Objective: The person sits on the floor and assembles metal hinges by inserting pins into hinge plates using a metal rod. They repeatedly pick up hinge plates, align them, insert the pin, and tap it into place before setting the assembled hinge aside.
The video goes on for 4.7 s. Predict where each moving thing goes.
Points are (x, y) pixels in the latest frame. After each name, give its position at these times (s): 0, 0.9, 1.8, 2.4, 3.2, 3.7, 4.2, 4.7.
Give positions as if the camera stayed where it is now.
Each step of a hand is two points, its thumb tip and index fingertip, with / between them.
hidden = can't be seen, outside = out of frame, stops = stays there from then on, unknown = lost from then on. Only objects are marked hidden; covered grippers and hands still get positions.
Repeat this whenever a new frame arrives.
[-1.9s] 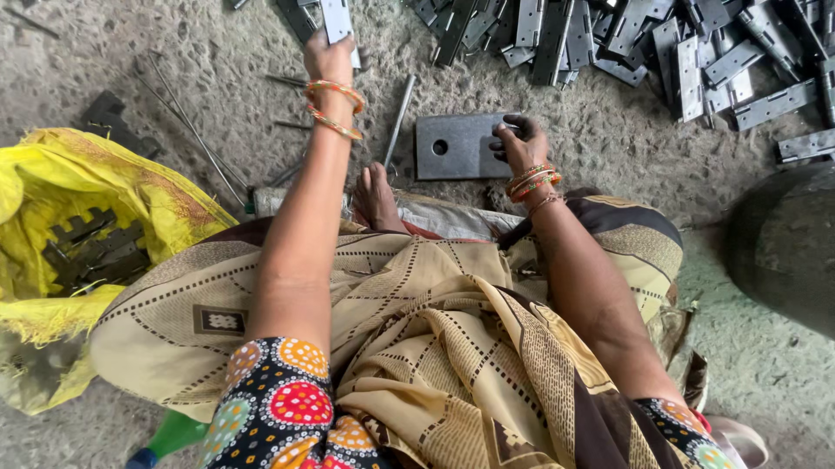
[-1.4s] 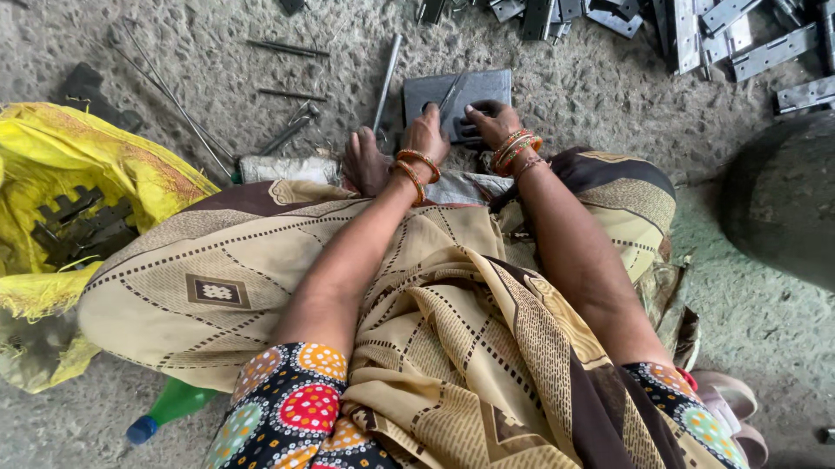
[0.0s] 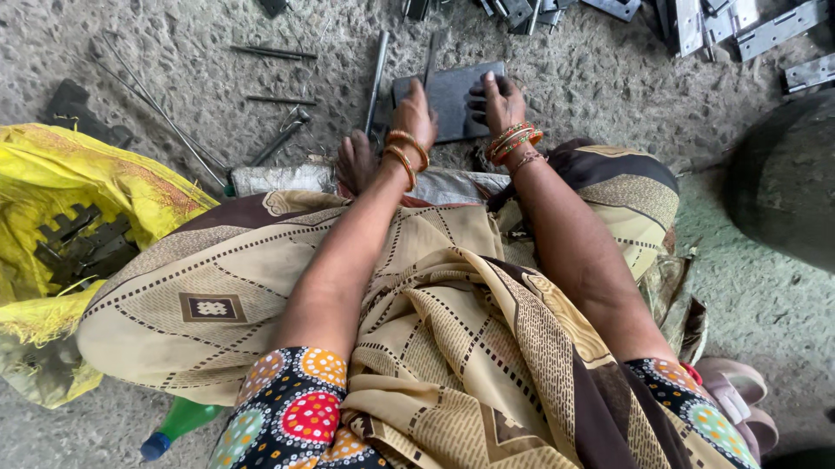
steel rod: (376, 82) (376, 82) (384, 77) (389, 78) (549, 36) (471, 67) (446, 75) (454, 38)
metal hinge: (429, 65) (492, 79) (517, 89) (525, 75) (524, 81) (512, 84) (530, 64) (486, 91)
left hand: (427, 104)/(418, 84) (487, 118)/(472, 96) (391, 100)/(380, 92) (375, 117)/(368, 103) (546, 39)/(542, 30) (449, 93)/(440, 96) (442, 110)/(431, 114) (460, 84)/(455, 74)
right hand: (490, 70)/(482, 80) (505, 80)/(487, 95) (512, 93)/(525, 83) (522, 92)/(532, 75) (522, 97)/(534, 91) (506, 104)/(533, 90) (518, 82)/(538, 70) (509, 96)/(512, 89)

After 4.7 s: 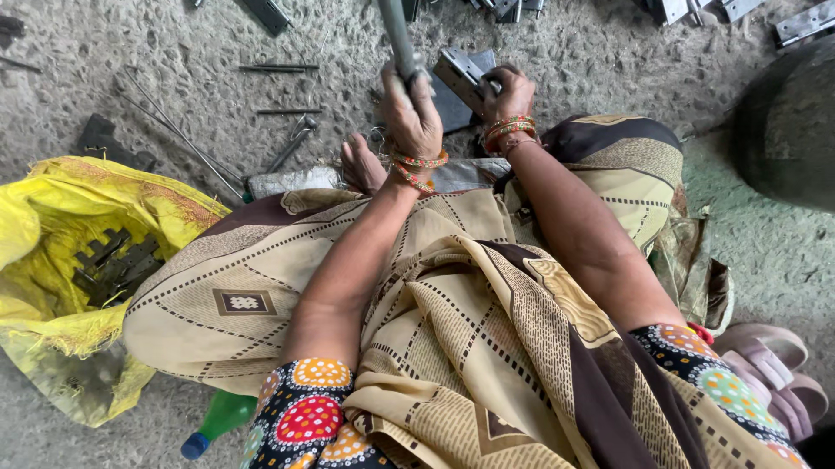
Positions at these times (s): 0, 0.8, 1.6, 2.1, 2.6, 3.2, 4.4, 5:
steel rod: (398, 36) (453, 83) (443, 105) (447, 76) (432, 91) (489, 11) (479, 48) (376, 65)
metal hinge: (462, 81) (455, 80) (430, 149) (438, 130) (419, 144) (448, 140) (461, 111) (475, 100)
left hand: (421, 80)/(416, 70) (446, 118)/(435, 116) (451, 123)/(439, 125) (444, 111)/(436, 116) (440, 114)/(430, 117) (474, 96)/(466, 80) (454, 113)/(443, 87) (377, 95)/(371, 102)
right hand: (485, 84)/(488, 75) (481, 91)/(505, 63) (491, 90)/(519, 90) (501, 89)/(535, 83) (506, 56)/(513, 48) (503, 52)/(505, 52) (505, 71)/(500, 52) (524, 49)/(535, 35)

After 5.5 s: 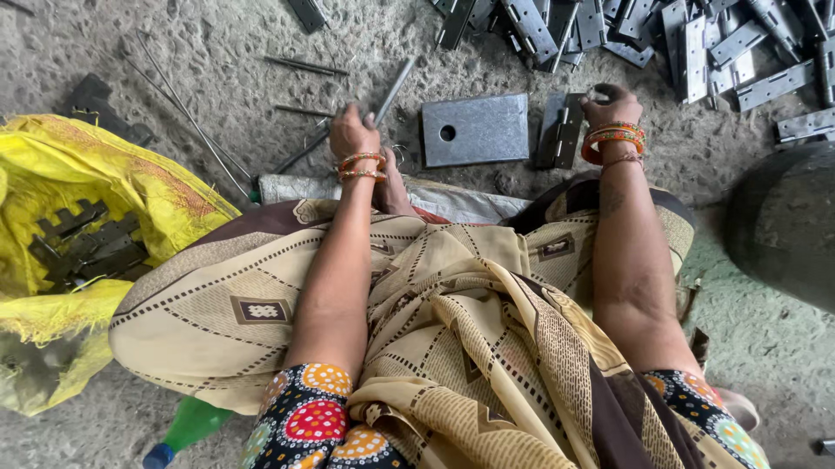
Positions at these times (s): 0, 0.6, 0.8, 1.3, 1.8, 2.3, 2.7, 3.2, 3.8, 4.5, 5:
steel rod: (391, 94) (370, 104) (370, 104) (370, 104) (370, 104) (370, 104) (370, 104) (370, 104) (374, 92) (403, 135) (464, 136)
metal hinge: (561, 130) (587, 115) stops
metal hinge: (457, 22) (457, 22) (470, 3) outside (469, 108) (497, 84) (489, 85) (505, 87) (489, 124) (489, 124) (482, 128)
left hand: (366, 116)/(358, 112) (469, 36)/outside (456, 48)/(443, 18) (428, 18)/outside (454, 141)/(446, 130) (474, 113)/(469, 111) (458, 103)/(458, 102) (419, 103)/(414, 105) (351, 126)/(342, 119) (452, 132)/(451, 130) (453, 163)/(440, 173)
right hand: (584, 99)/(598, 87) (587, 68)/(588, 62) (578, 65)/(577, 61) (532, 83)/(530, 80) (479, 116)/(481, 120) (481, 94)/(484, 92) (489, 90)/(484, 90) (496, 82)/(511, 79) (512, 82)/(520, 71) unknown

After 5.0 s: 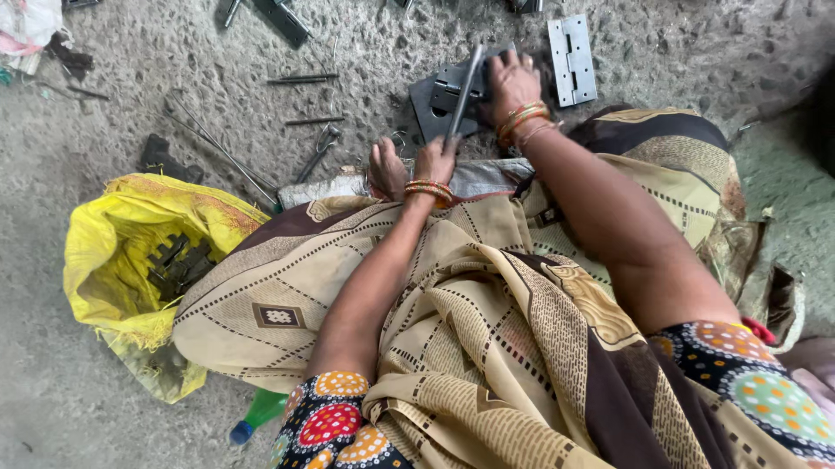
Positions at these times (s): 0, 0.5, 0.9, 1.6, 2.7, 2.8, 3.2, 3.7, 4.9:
steel rod: (462, 102) (440, 85) (445, 121) (450, 113) (480, 66) (479, 56) (186, 88) (462, 54) (330, 93)
metal hinge: (463, 94) (494, 77) (501, 87) (503, 87) (495, 61) (497, 57) (497, 63) (500, 65) (566, 74)
left hand: (456, 133)/(449, 145) (431, 139)/(418, 142) (435, 146)/(424, 147) (440, 145)/(429, 147) (466, 109)/(460, 111) (457, 104)/(455, 107) (333, 92)/(344, 42) (457, 100)/(450, 104) (351, 127)/(344, 123)
right hand: (489, 101)/(496, 60) (500, 96)/(533, 71) (507, 98)/(535, 85) (500, 98)/(526, 88) (497, 71)/(495, 58) (499, 73)/(495, 58) (497, 74)/(494, 60) (498, 77)/(505, 54) (585, 45)/(604, 29)

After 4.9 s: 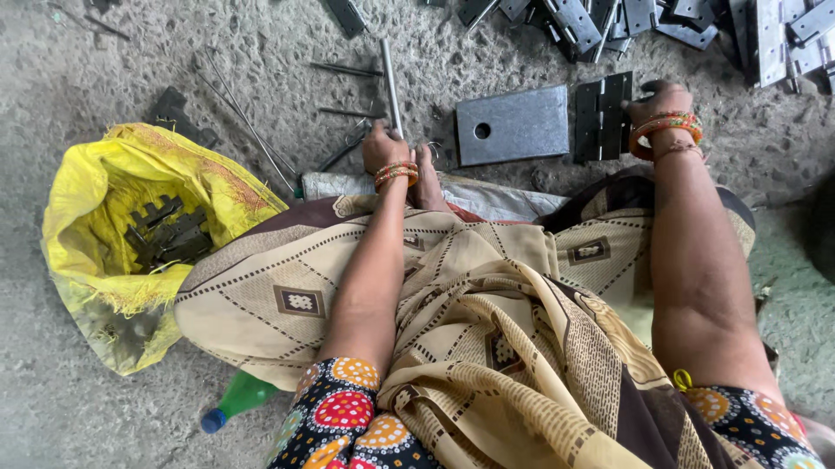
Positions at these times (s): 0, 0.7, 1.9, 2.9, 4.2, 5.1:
steel rod: (391, 91) (408, 81) stops
metal hinge: hidden hidden (505, 86) (503, 99) (539, 96) (533, 109)
left hand: (395, 129)/(389, 124) (499, 11)/outside (490, 115)/(483, 98) (491, 121)/(485, 108) (513, 122)/(510, 115) (501, 123)/(495, 121)
right hand: (627, 102)/(646, 92) (657, 40)/(656, 30) (581, 77)/(579, 68) (574, 81)/(574, 70) (528, 109)/(529, 87) (545, 120)/(557, 105)

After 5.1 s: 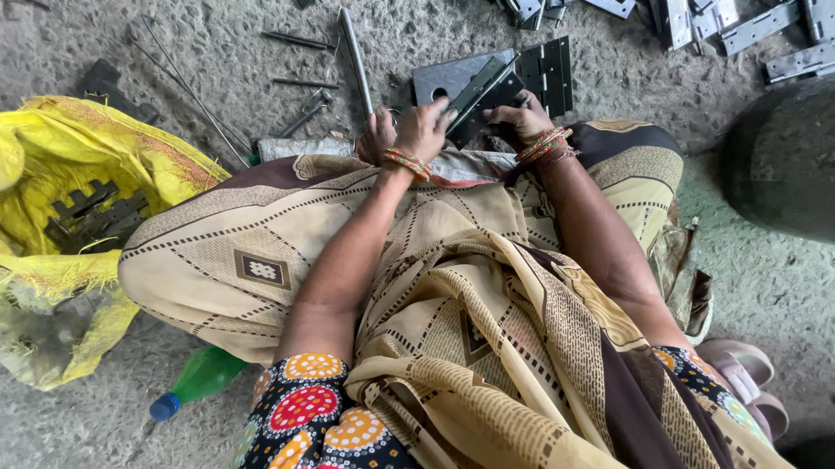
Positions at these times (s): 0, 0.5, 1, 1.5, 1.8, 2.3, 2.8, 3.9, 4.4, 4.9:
steel rod: (357, 63) (357, 63) (357, 63) (357, 63) (357, 63) (349, 68) (337, 65) (488, 82) (470, 71) (483, 88)
metal hinge: (483, 100) (459, 58) (428, 92) (474, 93) (479, 80) (484, 93) (494, 93) (501, 79) (509, 64) (507, 91)
left hand: (452, 113)/(446, 112) (448, 82)/(446, 83) (426, 101)/(418, 113) (452, 82)/(457, 103) (404, 58)/(423, 90) (367, 120)/(347, 108) (349, 103)/(340, 111) (469, 121)/(456, 137) (460, 119)/(445, 111) (461, 129)/(450, 130)
right hand: (495, 111)/(506, 97) (510, 82)/(504, 78) (502, 86)/(502, 77) (472, 107)/(469, 75) (469, 94)/(475, 81) (475, 94)/(488, 78) (496, 91)/(519, 48) (497, 104)/(536, 70) (512, 100)/(535, 88) (510, 111)/(537, 108)

